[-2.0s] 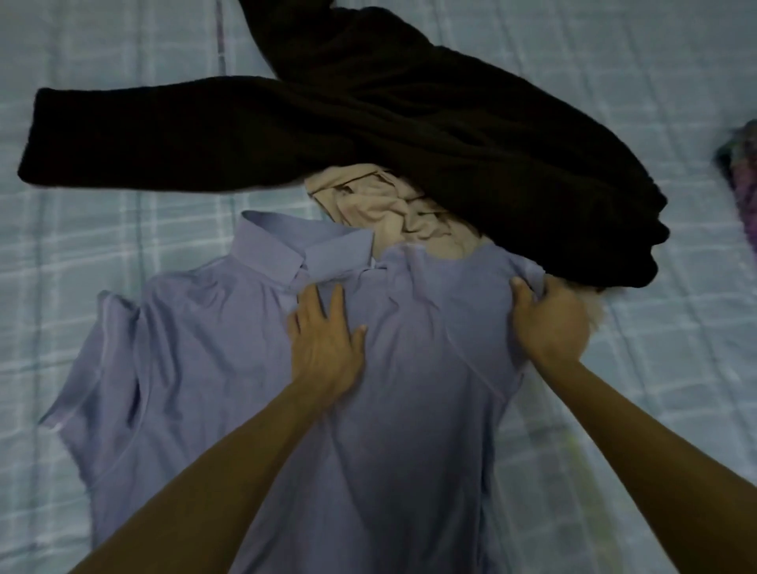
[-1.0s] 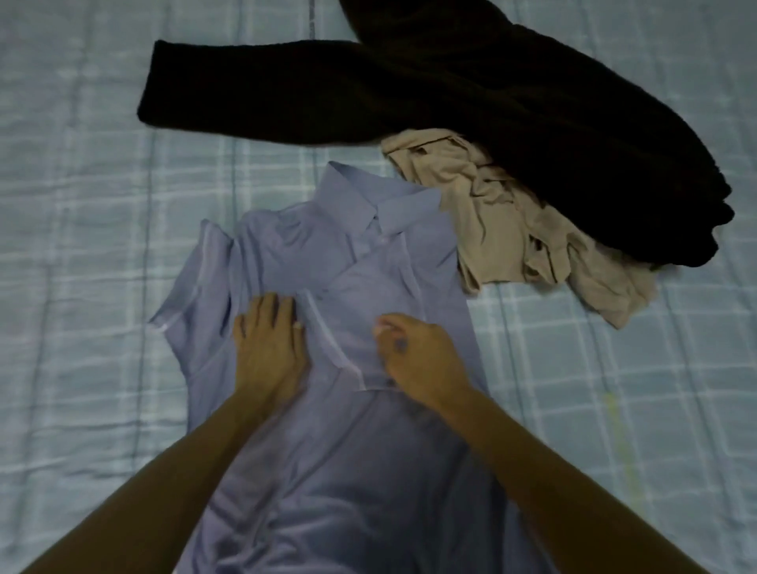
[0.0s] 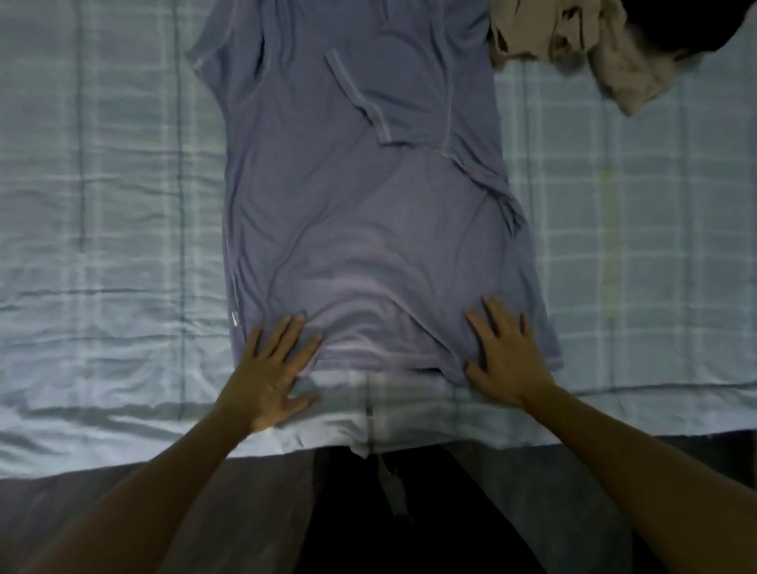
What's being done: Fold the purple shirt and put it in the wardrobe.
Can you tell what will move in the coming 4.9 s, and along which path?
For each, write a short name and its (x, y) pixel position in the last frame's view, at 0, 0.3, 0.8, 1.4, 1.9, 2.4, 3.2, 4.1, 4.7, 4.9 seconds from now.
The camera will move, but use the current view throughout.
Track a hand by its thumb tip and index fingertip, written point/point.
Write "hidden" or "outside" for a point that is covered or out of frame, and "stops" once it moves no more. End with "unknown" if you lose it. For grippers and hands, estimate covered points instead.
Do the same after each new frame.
purple polo shirt: (373, 178) (381, 183) (373, 218) (365, 207) (350, 174) (342, 149) (385, 186) (384, 237) (416, 232) (414, 224)
left hand: (318, 396)/(319, 336) (270, 375)/(307, 324) (256, 429)/(270, 395) (278, 281)/(275, 288) (228, 48)/(183, 22) outside (367, 157)/(362, 126) (249, 368)/(241, 347) (387, 365)/(386, 342) (388, 382)/(390, 348)
right hand: (465, 364)/(470, 313) (510, 374)/(512, 329) (519, 414)/(514, 395) (410, 286)/(418, 281) (344, 90)/(356, 80) (331, 76)/(348, 71) (396, 138)/(406, 105) (347, 375)/(354, 338) (502, 358)/(509, 341) (519, 359)/(555, 343)

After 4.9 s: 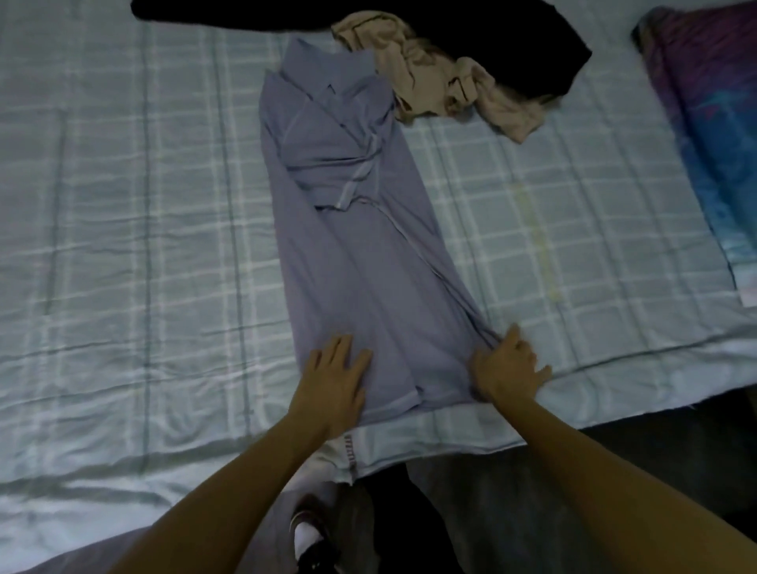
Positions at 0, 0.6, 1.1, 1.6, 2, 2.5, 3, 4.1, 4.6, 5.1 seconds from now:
purple polo shirt: (361, 243) (343, 249) (340, 238) (341, 240) (344, 253) (337, 238) (342, 234) (341, 240) (332, 261) (335, 244)
left hand: (360, 391)/(359, 361) (314, 393)/(312, 365) (336, 412)/(344, 398) (314, 426)/(341, 393) (348, 420)/(349, 428) (313, 333)/(312, 309) (331, 365)/(342, 360) (321, 329)/(342, 315) (294, 227)/(303, 221) (338, 310)/(328, 263)
right hand: (485, 353)/(514, 332) (379, 401)/(385, 402) (396, 412)/(385, 381) (405, 415)/(393, 385) (396, 397)/(418, 410) (387, 337)/(389, 304) (386, 358)/(379, 355) (368, 320)/(364, 309) (369, 243)/(374, 241) (347, 311)/(347, 255)

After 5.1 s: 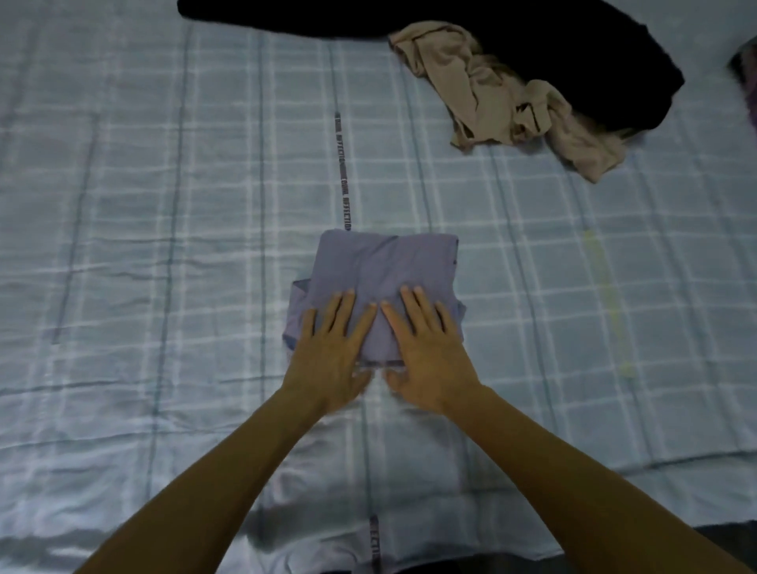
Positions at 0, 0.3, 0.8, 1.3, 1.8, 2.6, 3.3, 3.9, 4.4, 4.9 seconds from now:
purple polo shirt: (376, 290) (380, 271) (330, 274) hidden hidden hidden hidden hidden hidden hidden
left hand: (373, 368)/(366, 310) (373, 321)/(375, 276) (299, 296)/(317, 258) unknown
right hand: (383, 369)/(388, 304) (390, 329)/(393, 274) (375, 296)/(356, 248) unknown

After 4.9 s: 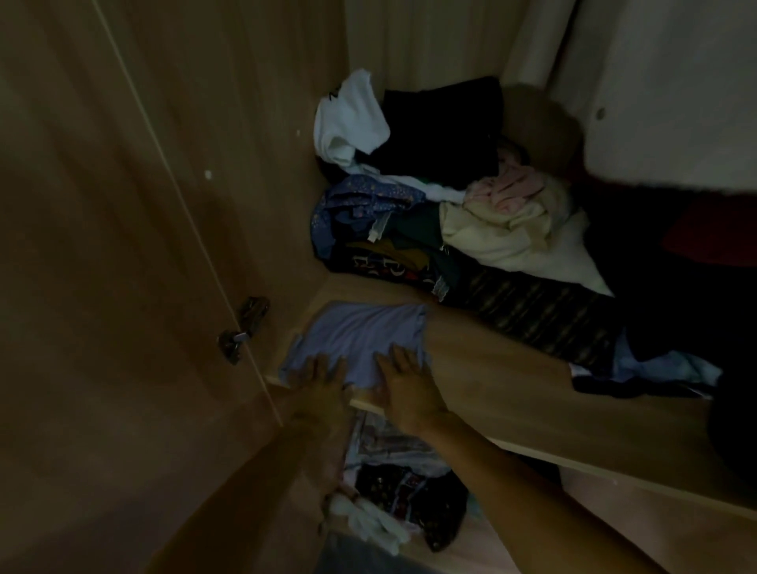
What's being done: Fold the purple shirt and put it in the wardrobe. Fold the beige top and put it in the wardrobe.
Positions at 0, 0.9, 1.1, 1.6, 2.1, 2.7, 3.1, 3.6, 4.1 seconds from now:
purple polo shirt: (361, 340) (415, 559) (415, 559) hidden hidden hidden hidden hidden hidden
left hand: (350, 382)/(336, 374) outside unknown
right hand: (368, 383)/(378, 345) outside unknown

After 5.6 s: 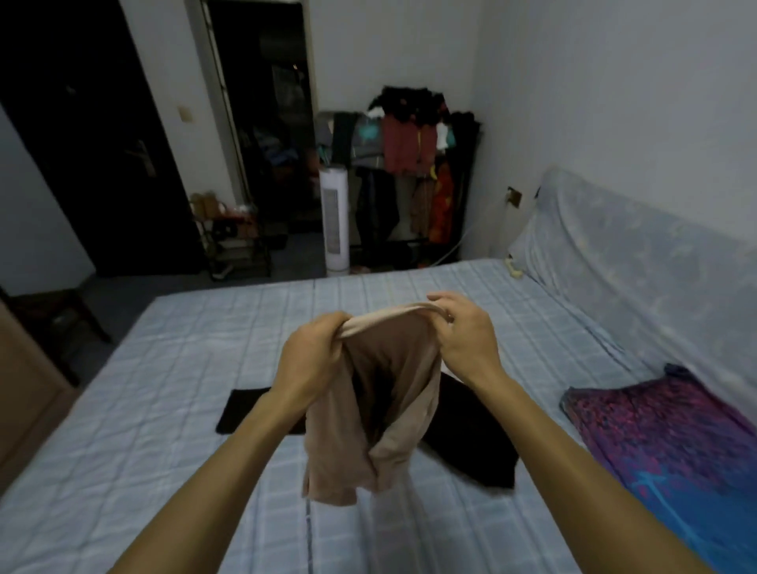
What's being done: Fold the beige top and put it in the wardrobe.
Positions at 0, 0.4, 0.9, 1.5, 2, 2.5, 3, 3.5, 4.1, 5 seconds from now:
beige long-sleeved top: (369, 402) (335, 404) (330, 435) (320, 430) (330, 448) (313, 461) (342, 486) (321, 484) (274, 457) (413, 473)
left hand: (341, 337)/(354, 325) (255, 298)/(265, 289) (303, 279)/(321, 276) (173, 321)/(201, 306) (328, 356)/(330, 302) (274, 293)/(294, 303) (349, 380)/(347, 302) (313, 296)/(299, 306) (129, 270)/(128, 287) (320, 424)/(330, 437)
right hand: (426, 310)/(419, 313) (392, 281)/(386, 295) (336, 380)/(345, 361) (374, 326)/(365, 279) (297, 317)/(291, 333) (349, 381)/(366, 390) (316, 293)/(304, 318) (349, 327)/(357, 334) (348, 425)/(343, 445) (402, 319)/(405, 340)

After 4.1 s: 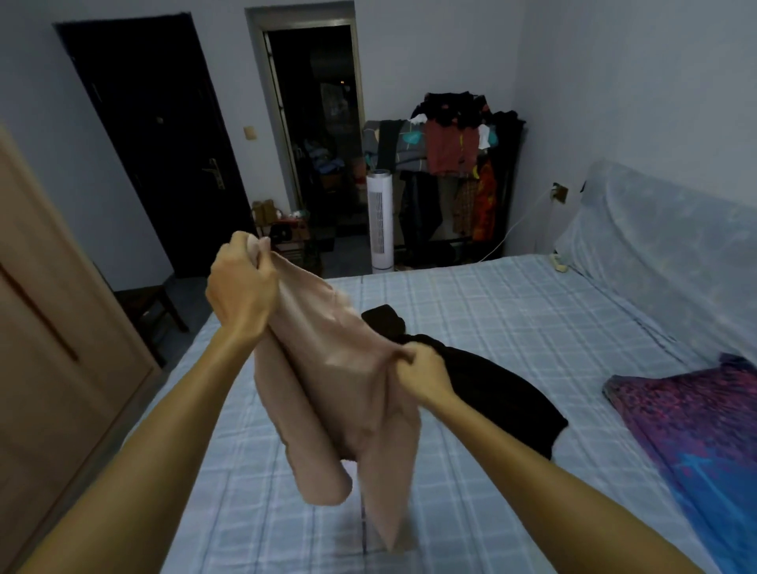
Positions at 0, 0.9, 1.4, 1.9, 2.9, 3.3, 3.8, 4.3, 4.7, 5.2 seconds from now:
beige long-sleeved top: (343, 385) (446, 405) (380, 378) (372, 351) (365, 378) (400, 411) outside outside (385, 512) (400, 510)
left hand: (260, 236)/(256, 249) (377, 361)/(385, 371) (311, 305)/(320, 302) (368, 267)/(374, 259) (323, 367)/(331, 377) (273, 341)/(280, 348) (184, 433)/(184, 441) (176, 547)/outside (324, 403)/(302, 421) (374, 459)/(361, 449)
right hand: (400, 360)/(396, 371) (441, 274)/(443, 290) (464, 297)/(468, 314) (382, 265)/(379, 252) (373, 244)/(376, 247) (446, 287)/(449, 293) (513, 367)/(509, 370) (561, 448)/(566, 490) (443, 376)/(446, 392) (413, 459)/(421, 445)

